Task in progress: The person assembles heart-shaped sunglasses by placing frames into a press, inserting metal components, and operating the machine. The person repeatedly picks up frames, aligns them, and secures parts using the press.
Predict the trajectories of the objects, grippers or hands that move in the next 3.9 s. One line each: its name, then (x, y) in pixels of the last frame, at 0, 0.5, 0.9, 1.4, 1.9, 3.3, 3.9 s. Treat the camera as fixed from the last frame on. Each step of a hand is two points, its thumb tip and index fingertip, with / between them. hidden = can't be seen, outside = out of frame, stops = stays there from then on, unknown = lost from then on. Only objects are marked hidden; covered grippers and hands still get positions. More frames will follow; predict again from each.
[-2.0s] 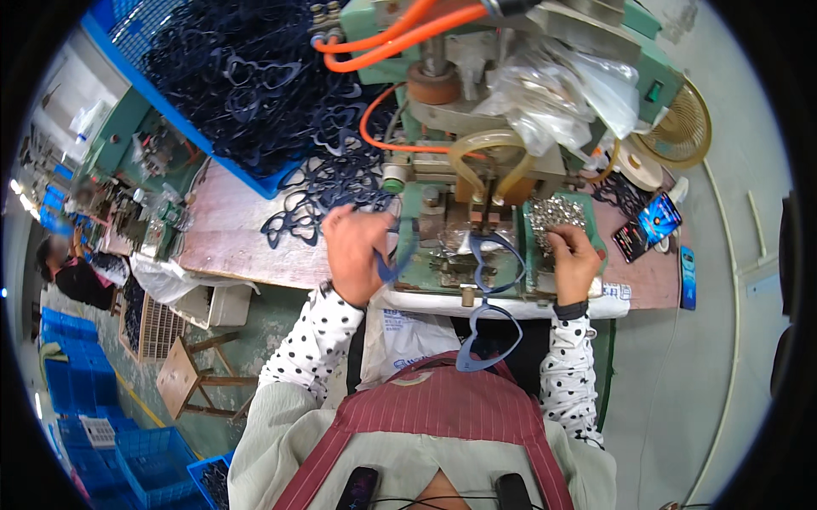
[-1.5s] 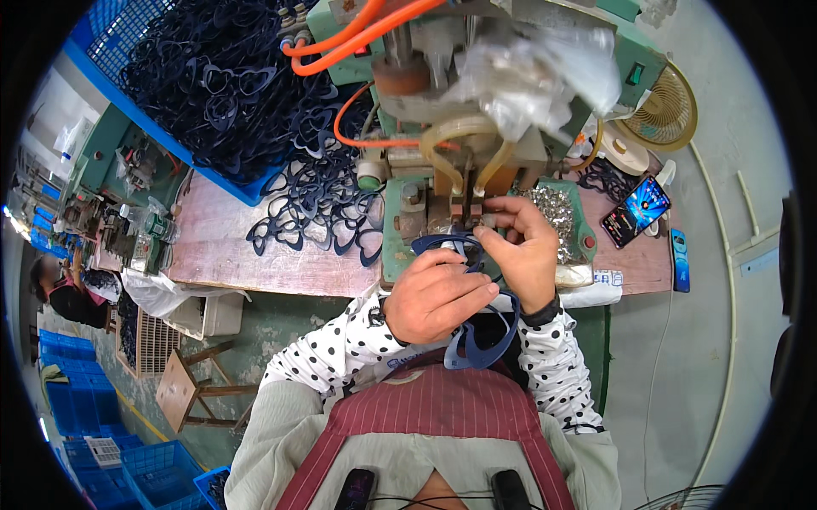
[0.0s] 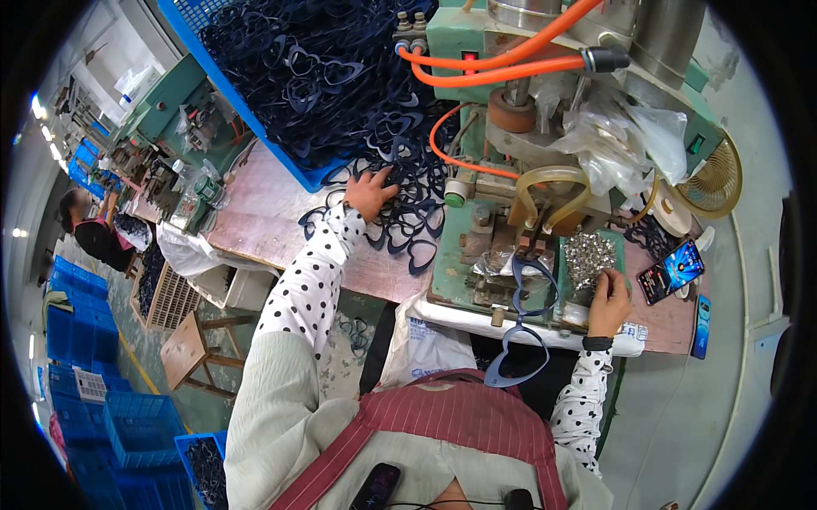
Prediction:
navy heart-shaped sunglasses frame: hidden (374, 209) (503, 277) (514, 340) (524, 323) stops
navy heart-shaped sunglasses frame: hidden hidden hidden hidden hidden (375, 213) (375, 259)
left hand: (382, 196)/(395, 188) (388, 206)/(383, 200) (508, 317)/(530, 305) (512, 347)/(537, 340) (517, 332)/(544, 330) (386, 208)/(382, 215) (413, 244)/(420, 235)
right hand: (605, 276)/(606, 271) (598, 274)/(600, 269) (543, 267)/(552, 247) (528, 255)/(561, 227) (596, 288)/(608, 277) (553, 269)/(555, 256) (527, 253)/(551, 230)

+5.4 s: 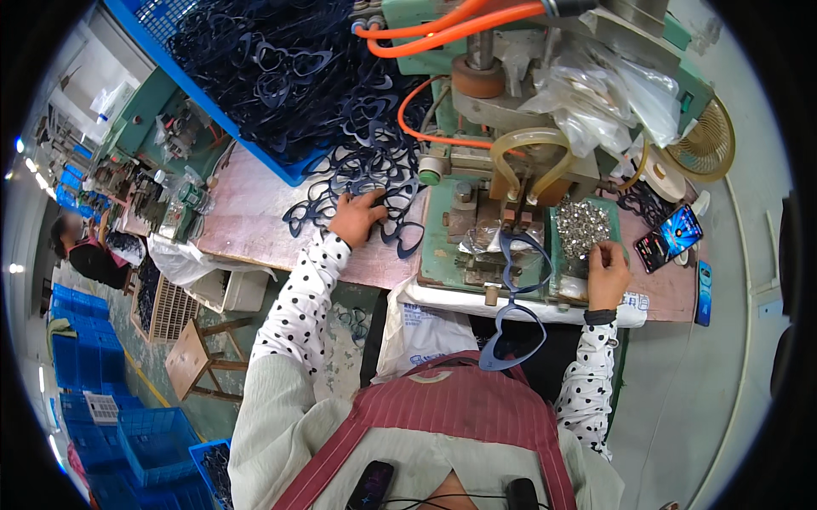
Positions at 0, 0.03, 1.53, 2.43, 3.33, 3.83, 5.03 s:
navy heart-shaped sunglasses frame: hidden hidden hidden hidden (350, 176) (514, 306) (519, 304)
left hand: (371, 219)/(381, 217) (371, 220)/(380, 217) (511, 312)/(542, 305) (349, 170)/(350, 164) (356, 171)/(361, 171) (511, 322)/(530, 306) (352, 180)/(358, 175)
right hand: (597, 249)/(600, 246) (596, 248)/(599, 245) (598, 255)/(608, 242) (599, 245)/(600, 237) (531, 240)/(546, 216) (542, 226)/(568, 194) (596, 243)/(599, 237)

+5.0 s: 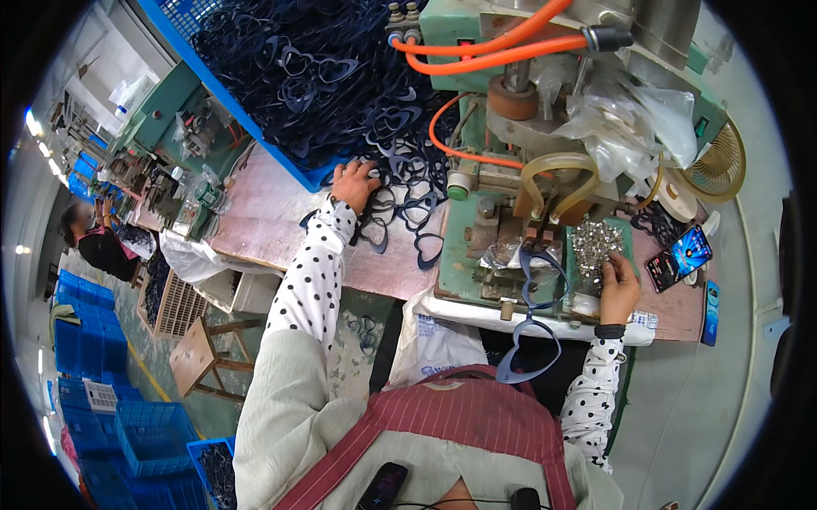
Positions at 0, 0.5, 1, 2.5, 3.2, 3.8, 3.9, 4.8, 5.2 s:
navy heart-shaped sunglasses frame: hidden (437, 256) (510, 306) (533, 316) (533, 316) hidden hidden hidden hidden
navy heart-shaped sunglasses frame: hidden hidden hidden (361, 226) (387, 213) (497, 304) (509, 319) (535, 314) (535, 314)
left hand: (370, 189)/(377, 184) (442, 243)/(440, 241) (524, 323)/(549, 312) (365, 216)/(350, 225) (402, 218)/(349, 180) (500, 312)/(521, 294) (515, 329)/(536, 313) (472, 281)/(485, 271) (332, 210)/(324, 214)
right hand: (609, 260)/(611, 255) (589, 256)/(589, 243) (543, 252)/(563, 229) (616, 265)/(617, 260) (585, 248)/(587, 238) (532, 244)/(560, 217) (533, 247)/(564, 216) (608, 265)/(610, 260) (605, 266)/(609, 260)

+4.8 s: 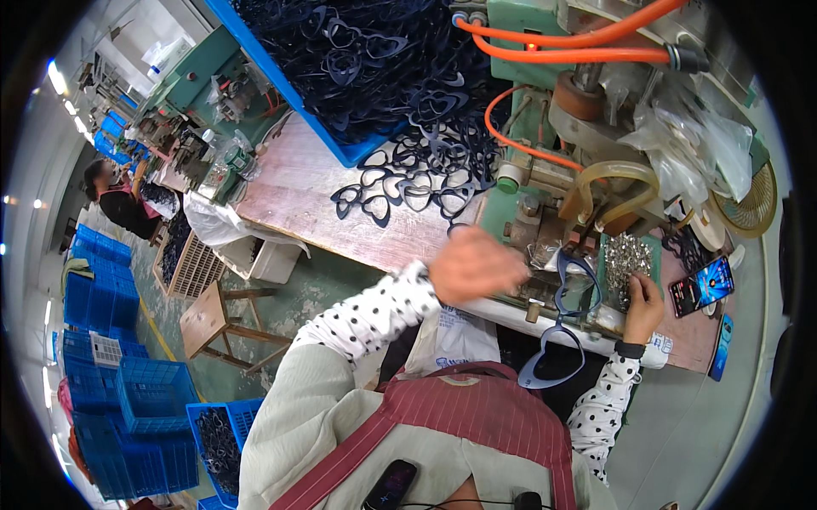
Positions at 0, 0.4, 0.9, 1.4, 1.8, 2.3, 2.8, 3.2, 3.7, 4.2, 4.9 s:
navy heart-shaped sunglasses frame: (361, 204) (364, 204) (374, 187) (429, 200) (556, 330) (558, 326) stops
navy heart-shaped sunglasses frame: hidden hidden (384, 207) (398, 194) (491, 362) (495, 349) (506, 343) (511, 352) (528, 278) (529, 286) (527, 325)
left hand: (502, 278)/(517, 269) (363, 188)/(354, 192) (364, 173)/(371, 174) (411, 199)/(425, 179) (542, 342)/(558, 339) (547, 343)/(569, 331) (549, 346)/(577, 333) (517, 389)/(544, 313) (527, 286)/(539, 278) (518, 279)/(534, 278) (531, 307)/(549, 308)
right hand: (633, 280)/(635, 275) (630, 281)/(634, 275) (624, 267)/(624, 257) (573, 256)/(592, 237) (566, 248)/(600, 223) (578, 249)/(609, 226) (625, 280)/(637, 270) (634, 274)/(637, 277) (639, 278)/(641, 278) (595, 266)/(596, 251) (576, 248)/(604, 225)

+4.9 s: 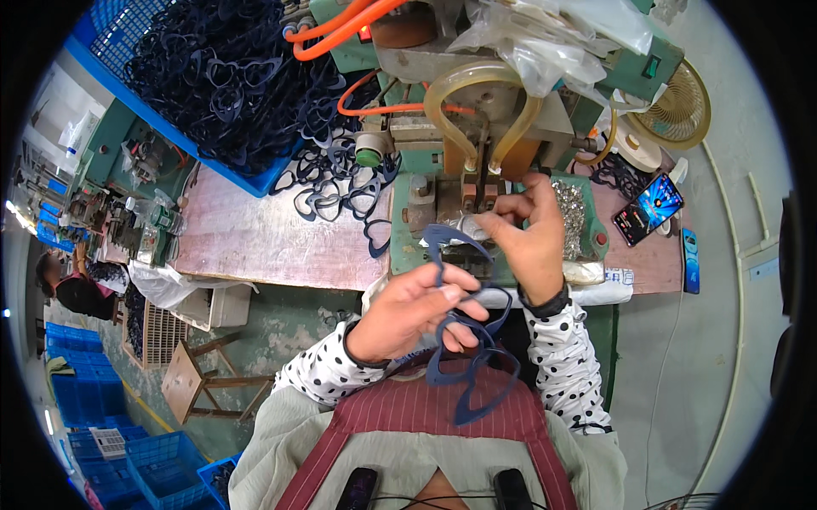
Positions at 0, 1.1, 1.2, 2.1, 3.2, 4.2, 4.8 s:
navy heart-shaped sunglasses frame: (452, 305) (491, 289) (491, 289) (491, 289) hidden hidden hidden
navy heart-shaped sunglasses frame: hidden hidden hidden (286, 179) (352, 189) (495, 287) (489, 263)
left hand: (449, 287)/(471, 282) (406, 228)/(399, 227) (390, 181)/(390, 165) (310, 168)/(311, 162) (336, 191)/(356, 170) (487, 307)/(512, 307) (479, 292)/(512, 283)
right hand: (483, 214)/(509, 182) (577, 227)/(581, 224) (578, 226)/(581, 222) (527, 223)/(524, 209) (553, 224)/(563, 204) (567, 226)/(570, 215) (558, 223)/(572, 210)

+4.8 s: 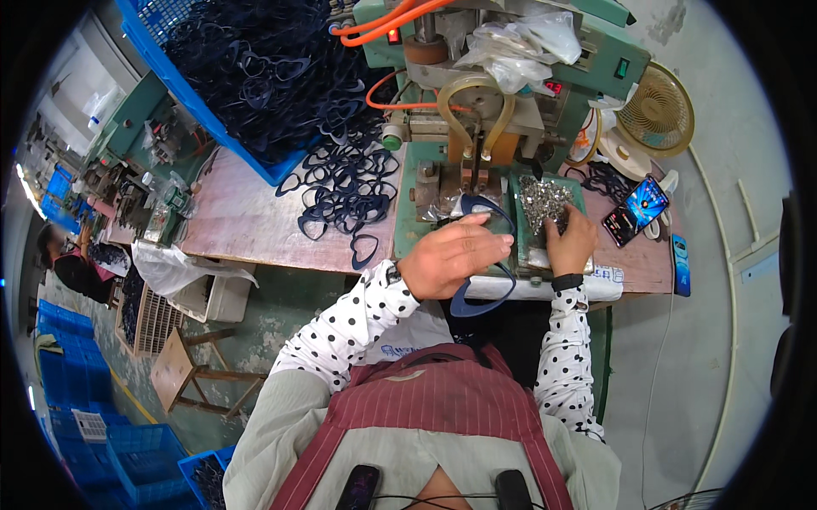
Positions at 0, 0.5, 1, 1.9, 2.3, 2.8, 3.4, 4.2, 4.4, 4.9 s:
navy heart-shaped sunglasses frame: (486, 256) (489, 236) (496, 274) (480, 269) hidden hidden hidden hidden hidden hidden
navy heart-shaped sunglasses frame: hidden hidden (337, 201) (425, 238) (374, 154) (490, 273) (523, 295) (482, 268) stops
navy heart-shaped sunglasses frame: hidden hidden hidden hidden hidden hidden hidden (328, 211) (332, 196) (421, 220)
left hand: (476, 265)/(506, 250) (464, 281)/(482, 253) (353, 204)/(349, 195) (426, 225)/(436, 204) (400, 153)/(400, 131) (487, 277)/(506, 254) (486, 289)/(512, 268) (353, 204)/(344, 198) (346, 191)/(341, 193) (429, 225)/(434, 201)
right hand: (552, 221)/(564, 210) (555, 215)/(558, 211) (560, 223)/(562, 218) (477, 206)/(499, 179) (475, 200)/(509, 169) (571, 217)/(581, 204) (580, 232)/(583, 229) (556, 225)/(555, 218) (530, 215)/(528, 205) (476, 200)/(503, 175)

